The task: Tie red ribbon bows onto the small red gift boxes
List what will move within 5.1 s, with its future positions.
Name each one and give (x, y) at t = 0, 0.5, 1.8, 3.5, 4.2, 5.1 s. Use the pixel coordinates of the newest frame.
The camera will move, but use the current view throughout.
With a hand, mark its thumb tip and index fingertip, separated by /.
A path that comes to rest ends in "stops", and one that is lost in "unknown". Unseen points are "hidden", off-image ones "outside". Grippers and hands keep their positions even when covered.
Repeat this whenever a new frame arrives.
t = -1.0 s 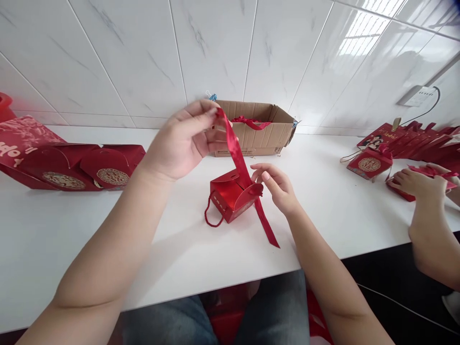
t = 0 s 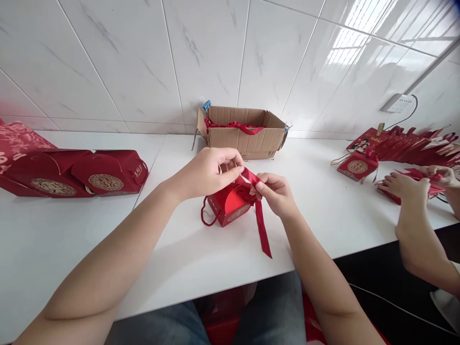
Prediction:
red satin ribbon: (256, 192) (256, 199) (254, 206) (245, 195) (249, 191) (241, 196)
left hand: (245, 171)/(239, 175) (228, 169)/(227, 167) (240, 180)/(234, 183) (203, 177)/(204, 168) (222, 194)/(216, 195) (223, 200)/(223, 198)
right hand: (257, 184)/(255, 193) (252, 178)/(253, 193) (243, 183)/(246, 197) (246, 196)/(253, 197) (255, 193)/(259, 188) (242, 201)/(239, 194)

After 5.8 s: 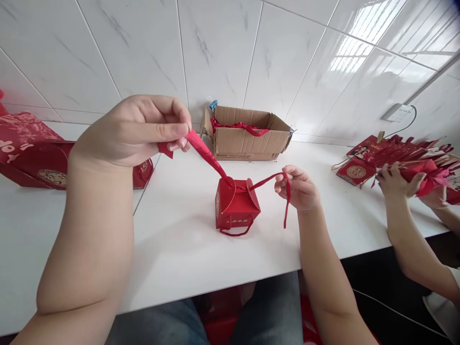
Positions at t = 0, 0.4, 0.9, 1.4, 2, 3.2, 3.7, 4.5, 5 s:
small red gift box with cord handle: (236, 205) (236, 205) (236, 205) (239, 201) (246, 200) (240, 204) stops
red satin ribbon: (231, 182) (229, 180) (262, 166) (270, 152) (274, 157) (272, 148) (278, 143) (271, 148) (275, 149)
left hand: (191, 131)/(184, 135) (179, 147)/(201, 107) (228, 71)/(230, 92) (266, 83)/(261, 89) (261, 81)/(258, 84) (276, 113)/(282, 97) (274, 142)/(286, 126) (274, 140)/(287, 129) (258, 144)/(251, 153)
right hand: (284, 180)/(279, 174) (300, 167)/(293, 178) (282, 101)/(279, 128) (297, 82)/(276, 107) (301, 90)/(279, 111) (273, 98)/(261, 129) (294, 94)/(267, 112) (291, 95)/(259, 120) (282, 102)/(275, 139)

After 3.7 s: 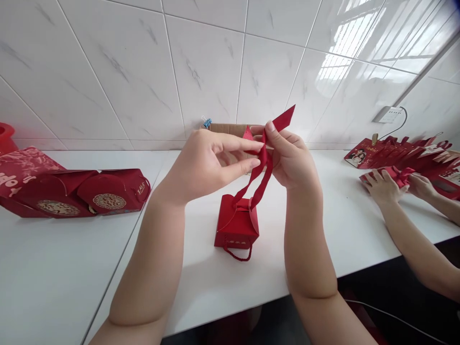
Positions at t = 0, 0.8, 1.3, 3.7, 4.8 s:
red satin ribbon: (263, 163) (256, 169) (261, 168) (234, 208) (242, 206)
left hand: (257, 164)/(267, 148) (256, 163)/(266, 153) (243, 165)/(239, 173) (170, 213)/(158, 220) (233, 202)/(223, 207)
right hand: (271, 118)/(251, 133) (268, 120)/(244, 141) (261, 126)/(262, 158) (302, 207)/(300, 211) (253, 205)/(259, 209)

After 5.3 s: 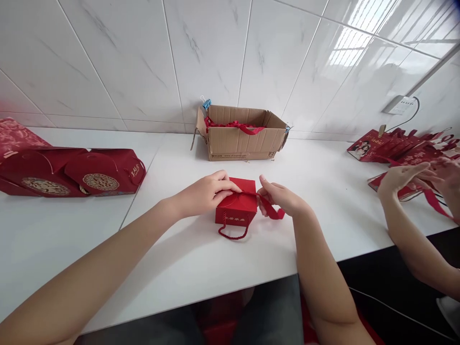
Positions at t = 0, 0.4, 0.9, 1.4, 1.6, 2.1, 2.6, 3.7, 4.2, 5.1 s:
red satin ribbon: (252, 196) (252, 195) (252, 199) (252, 194) (249, 191) (244, 185) (244, 180) (246, 189) (249, 195) (249, 193)
left hand: (231, 191)/(241, 195) (231, 191)/(240, 194) (231, 191)/(240, 195) (232, 191)/(241, 194) (233, 189)/(241, 194) (247, 182)/(251, 179) (240, 170)/(244, 171) (236, 189)/(232, 190) (236, 188)/(230, 194) (237, 192)/(221, 198)
right hand: (259, 176)/(262, 208) (258, 181)/(264, 202) (255, 201)/(262, 211) (255, 180)/(248, 184) (251, 176)/(239, 179) (250, 179)/(241, 183) (251, 182)/(248, 181) (248, 183)/(245, 186) (251, 184)/(248, 189) (252, 192)/(248, 197)

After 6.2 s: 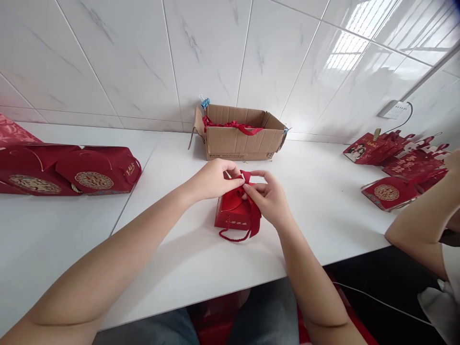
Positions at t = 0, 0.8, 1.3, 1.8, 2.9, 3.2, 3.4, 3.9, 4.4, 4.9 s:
red satin ribbon: (247, 193) (247, 188) (248, 186) (246, 182) stops
left hand: (246, 181)/(239, 186) (244, 176)/(239, 180) (246, 174)/(243, 178) (251, 187)/(243, 174) (248, 182)/(241, 169) (246, 180)/(243, 167) (246, 180)/(244, 168) (248, 177)/(246, 166) (241, 180)/(236, 178) (240, 180)/(241, 185)
right hand: (244, 184)/(247, 179) (247, 185)/(244, 187) (246, 181)/(244, 191) (246, 182)/(245, 192) (247, 184)/(248, 186) (247, 183)/(250, 179) (247, 182)/(247, 183) (251, 180)/(253, 173) (252, 177)/(251, 175) (252, 179)/(247, 175)

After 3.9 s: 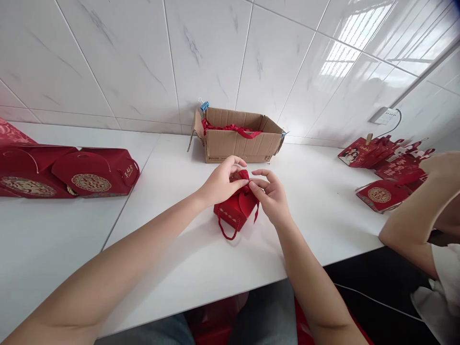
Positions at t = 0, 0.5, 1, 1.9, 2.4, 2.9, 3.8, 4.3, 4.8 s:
red satin ribbon: (245, 182) (244, 182) (246, 185) (247, 188) (246, 188) (243, 190) (246, 193) (242, 198) (239, 192)
left hand: (248, 180)/(246, 169) (241, 182)/(236, 180) (240, 183)/(242, 187) (243, 187)/(246, 190) (240, 184)/(243, 188) (235, 183)/(238, 188) (238, 186)/(239, 191) (235, 192)/(237, 195) (230, 186)/(239, 186)
right hand: (251, 183)/(253, 176) (252, 179)/(251, 178) (252, 181)/(247, 178) (250, 187)/(251, 178) (248, 187)/(247, 169) (254, 194)/(253, 180) (252, 192)/(246, 181) (255, 194)/(245, 193) (262, 194)/(241, 190)

